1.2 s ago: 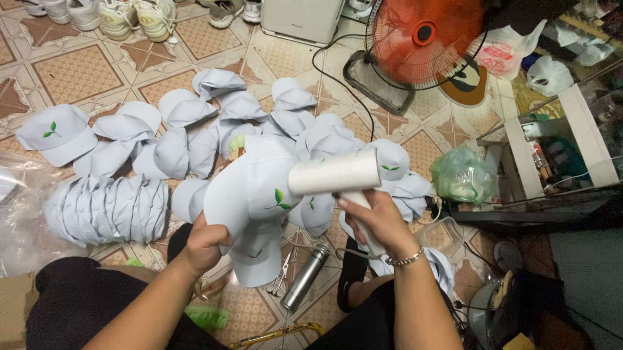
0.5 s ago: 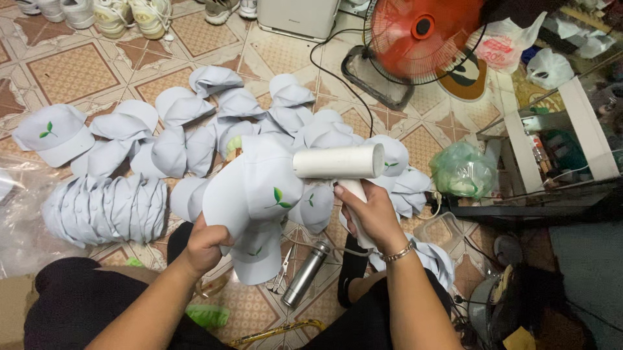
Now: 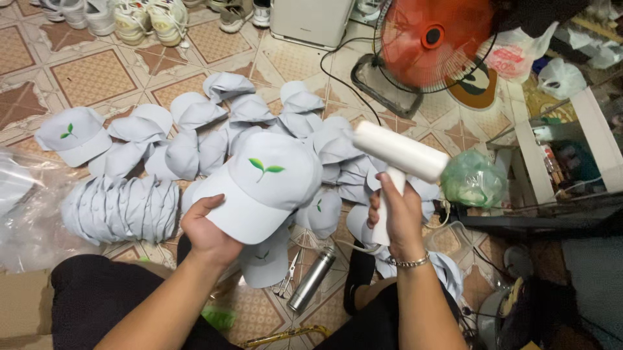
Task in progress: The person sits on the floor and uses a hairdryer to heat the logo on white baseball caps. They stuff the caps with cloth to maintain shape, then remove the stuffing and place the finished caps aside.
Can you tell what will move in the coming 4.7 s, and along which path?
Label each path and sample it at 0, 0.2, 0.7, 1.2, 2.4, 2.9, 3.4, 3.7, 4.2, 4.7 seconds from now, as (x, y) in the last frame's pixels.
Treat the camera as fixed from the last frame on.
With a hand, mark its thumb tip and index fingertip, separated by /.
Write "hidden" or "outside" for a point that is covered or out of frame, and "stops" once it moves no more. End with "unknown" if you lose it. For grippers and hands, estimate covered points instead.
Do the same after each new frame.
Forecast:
white baseball cap with green sprout logo: (261, 183) (250, 177) (295, 182) (293, 173) (294, 170) (280, 166) (258, 154) stops
white hairdryer: (399, 158) (382, 164) (394, 162) (379, 162) (377, 168) (370, 166) (347, 176) (337, 188) (342, 186) (361, 176)
left hand: (217, 200)/(240, 177) (218, 198)/(233, 168) (244, 192)/(274, 169) (283, 210)/(293, 195) (292, 208)/(303, 193) (271, 210)/(277, 197) (269, 204)/(277, 204) (270, 205)/(277, 206) (271, 211)/(275, 213) (268, 209)/(272, 210)
right hand: (380, 177)/(376, 182) (369, 184)/(368, 183) (364, 175)/(363, 167) (349, 175)/(355, 165) (346, 179)/(351, 174) (346, 176)/(345, 177) (340, 200)/(340, 200) (333, 207)/(336, 196) (338, 205)/(340, 197) (350, 199)/(353, 197)

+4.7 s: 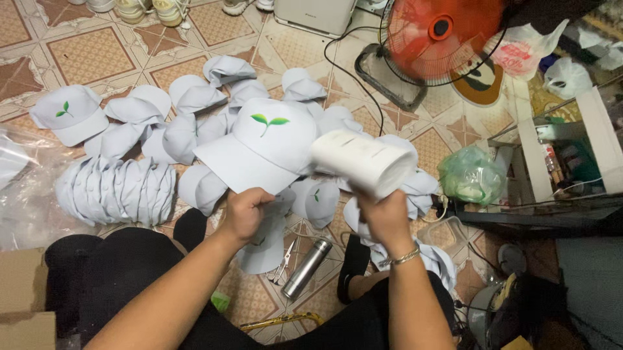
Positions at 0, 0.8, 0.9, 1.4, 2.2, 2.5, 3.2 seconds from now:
white hairdryer: (363, 166) (340, 179) (342, 173) (345, 174) (347, 173) (345, 173) (357, 168)
left hand: (267, 198)/(272, 198) (277, 205)/(279, 207) (279, 205)/(278, 206) (279, 205)/(281, 206) (282, 204)/(280, 205) (280, 204)/(282, 205) (282, 209)/(282, 210)
right hand: (351, 190)/(354, 187) (336, 200)/(337, 191) (335, 197)/(335, 193) (337, 195)/(337, 194) (357, 201)/(342, 199) (349, 198)/(341, 202) (365, 191)/(352, 198)

